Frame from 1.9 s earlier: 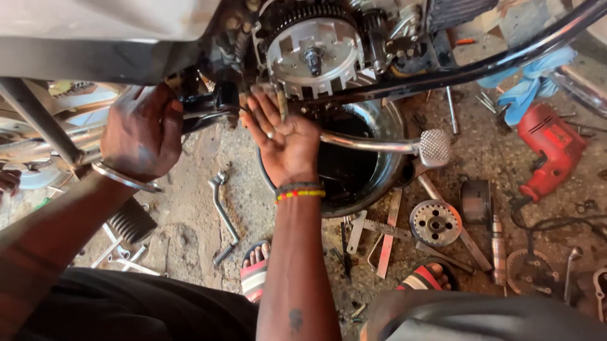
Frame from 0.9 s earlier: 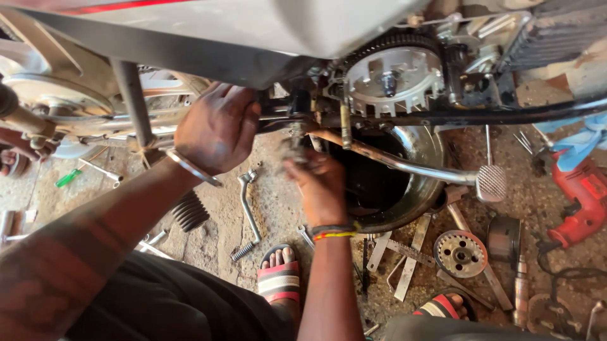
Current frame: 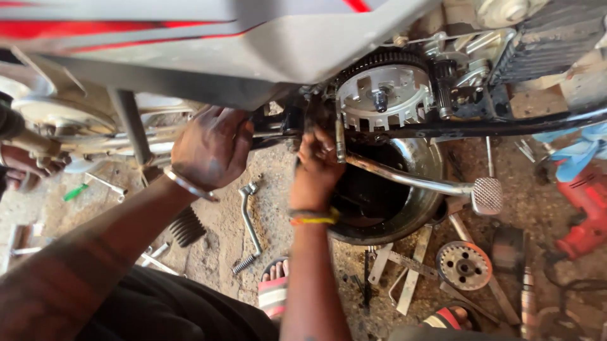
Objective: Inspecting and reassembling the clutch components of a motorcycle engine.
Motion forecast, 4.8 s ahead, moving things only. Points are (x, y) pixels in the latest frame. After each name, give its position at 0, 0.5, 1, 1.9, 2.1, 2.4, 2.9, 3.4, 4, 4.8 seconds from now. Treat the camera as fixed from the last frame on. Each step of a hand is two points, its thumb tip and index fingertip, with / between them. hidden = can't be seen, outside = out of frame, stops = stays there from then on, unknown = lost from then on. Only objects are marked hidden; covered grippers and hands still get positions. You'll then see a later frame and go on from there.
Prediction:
small grey rag: (321, 116) hidden hidden hidden hidden hidden (366, 163) (451, 118) (483, 64) (439, 14)
left hand: (247, 126)/(247, 117) (247, 117)/(242, 106) (249, 118)/(245, 107) (248, 117)/(245, 110) (249, 118)/(245, 109) (247, 118)/(246, 110) (241, 117)/(239, 112) (234, 121)/(233, 110) (236, 117)/(233, 105) (240, 118)/(234, 109)
right hand: (307, 140)/(313, 131) (295, 146)/(337, 107) (294, 132)/(328, 96) (291, 124)/(327, 88) (289, 129)/(322, 94) (278, 182)/(293, 194) (369, 172)/(393, 142) (457, 126)/(463, 110) (476, 74)/(493, 55) (437, 30)/(453, 11)

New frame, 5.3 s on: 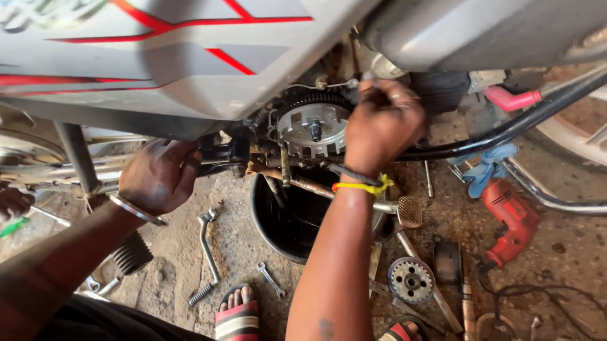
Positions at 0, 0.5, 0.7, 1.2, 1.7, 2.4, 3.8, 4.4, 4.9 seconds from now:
small grey rag: (367, 81) (426, 188) (440, 213) hidden hidden (329, 254) hidden hidden (275, 166)
left hand: (196, 157)/(195, 150) (192, 168)/(190, 155) (194, 166)/(192, 152) (332, 168)/(348, 179) (335, 127)/(353, 141) (336, 167)/(366, 195) (315, 177)/(342, 202) (333, 191)/(344, 200) (258, 157)/(273, 177)
right hand: (382, 78)/(386, 73) (439, 174)/(457, 165) (421, 203)/(446, 182) (359, 224)/(389, 170) (531, 287)/(510, 181) (444, 240)/(343, 224) (325, 224)/(361, 179) (324, 215)/(336, 206) (280, 210)/(285, 170)

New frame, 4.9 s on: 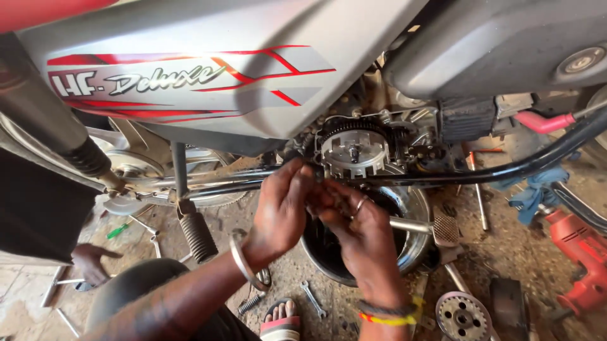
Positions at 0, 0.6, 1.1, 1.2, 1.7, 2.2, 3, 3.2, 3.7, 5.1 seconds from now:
small grey rag: (318, 176) (394, 137) (361, 116) (366, 117) (309, 156) (306, 152) (303, 147) (301, 151) hidden (334, 146)
left hand: (305, 167)/(315, 185) (242, 168)/(254, 176) (238, 173)/(247, 185) (239, 173)/(250, 185) (236, 176)/(247, 191) (233, 177)/(247, 188) (229, 173)/(243, 185) (231, 174)/(240, 187) (229, 172)/(239, 186) (236, 179)/(244, 192)
right hand: (320, 214)/(326, 181) (394, 143)/(422, 134) (362, 120)/(371, 111) (375, 125)/(382, 114) (309, 162)/(318, 153) (309, 144)/(335, 121) (289, 164)/(304, 147) (290, 170)/(303, 151) (283, 175)/(304, 147) (322, 142)/(321, 131)

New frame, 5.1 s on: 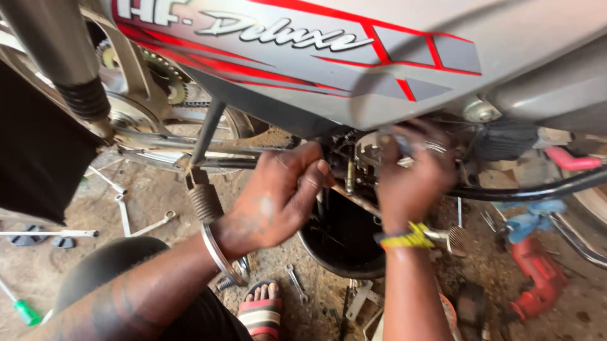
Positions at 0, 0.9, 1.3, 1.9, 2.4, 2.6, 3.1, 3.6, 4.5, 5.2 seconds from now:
small grey rag: (402, 145) (434, 261) (346, 212) (390, 170) (401, 216) (396, 205) (376, 201) hidden hidden hidden
left hand: (321, 165)/(318, 179) (344, 194)/(353, 212) (339, 197)/(347, 206) (326, 190)/(331, 196) (329, 185)/(327, 198) (323, 182)/(319, 198) (314, 184)/(315, 199) (317, 185)/(312, 197) (395, 196)/(393, 191) (411, 242)/(401, 249)
right hand: (388, 137)/(394, 126) (466, 253)/(499, 216) (345, 215)/(344, 200) (391, 175)/(397, 166) (401, 215)/(402, 208) (399, 211)/(399, 203) (371, 200)/(371, 191) (347, 178)/(354, 174) (376, 239)/(377, 231) (402, 270)/(395, 247)

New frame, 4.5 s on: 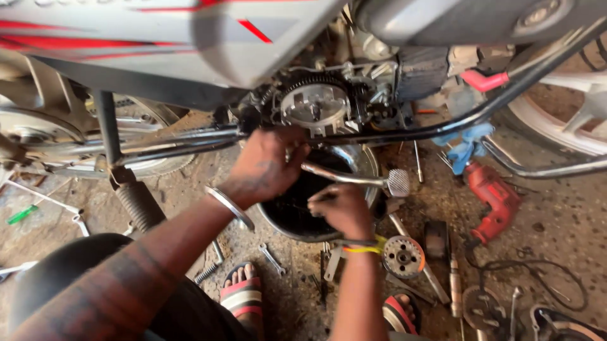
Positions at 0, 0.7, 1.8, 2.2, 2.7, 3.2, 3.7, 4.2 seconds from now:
left hand: (305, 150)/(304, 146) (334, 192)/(327, 201) (286, 182)/(281, 168) (289, 181)/(288, 163) (287, 181)/(287, 166) (283, 183)/(281, 164) (283, 181)/(284, 166) (288, 182)/(287, 167)
right hand: (313, 199)/(315, 192) (342, 223)/(333, 203) (362, 132)/(366, 128) (366, 128)/(380, 125) (366, 128)/(375, 131) (367, 132)/(374, 134) (375, 125)/(380, 126) (376, 121)/(384, 123)

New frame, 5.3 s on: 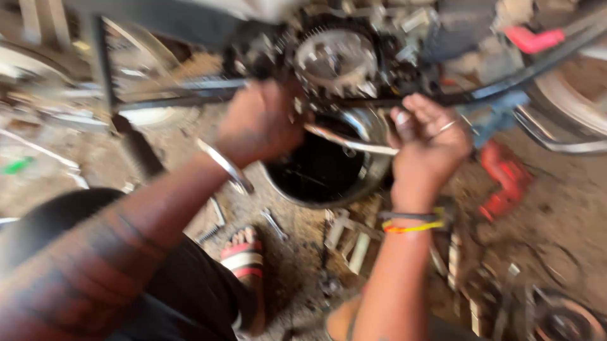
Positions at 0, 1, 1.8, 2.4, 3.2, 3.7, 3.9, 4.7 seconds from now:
round metal clutch hub with holes: (415, 228) (415, 228) (415, 228) (407, 216) (473, 219) (411, 230) (407, 228) (393, 233)
small open-ended spanner: (274, 224) (274, 224) (274, 224) (274, 224) (274, 224) (298, 221) (308, 220) (312, 212)
left hand: (310, 118)/(301, 99) (268, 162)/(256, 144) (336, 205)/(331, 186) (261, 263)/(259, 261) (265, 219)/(253, 221) (287, 230)/(278, 231) (307, 245)/(299, 244) (317, 243)/(307, 242)
right hand: (433, 113)/(429, 105) (334, 290)/(335, 291) (308, 262)/(316, 257) (409, 224)/(415, 236) (490, 233)/(481, 231) (420, 238)/(418, 239) (416, 230)/(418, 233) (336, 208)/(333, 206)

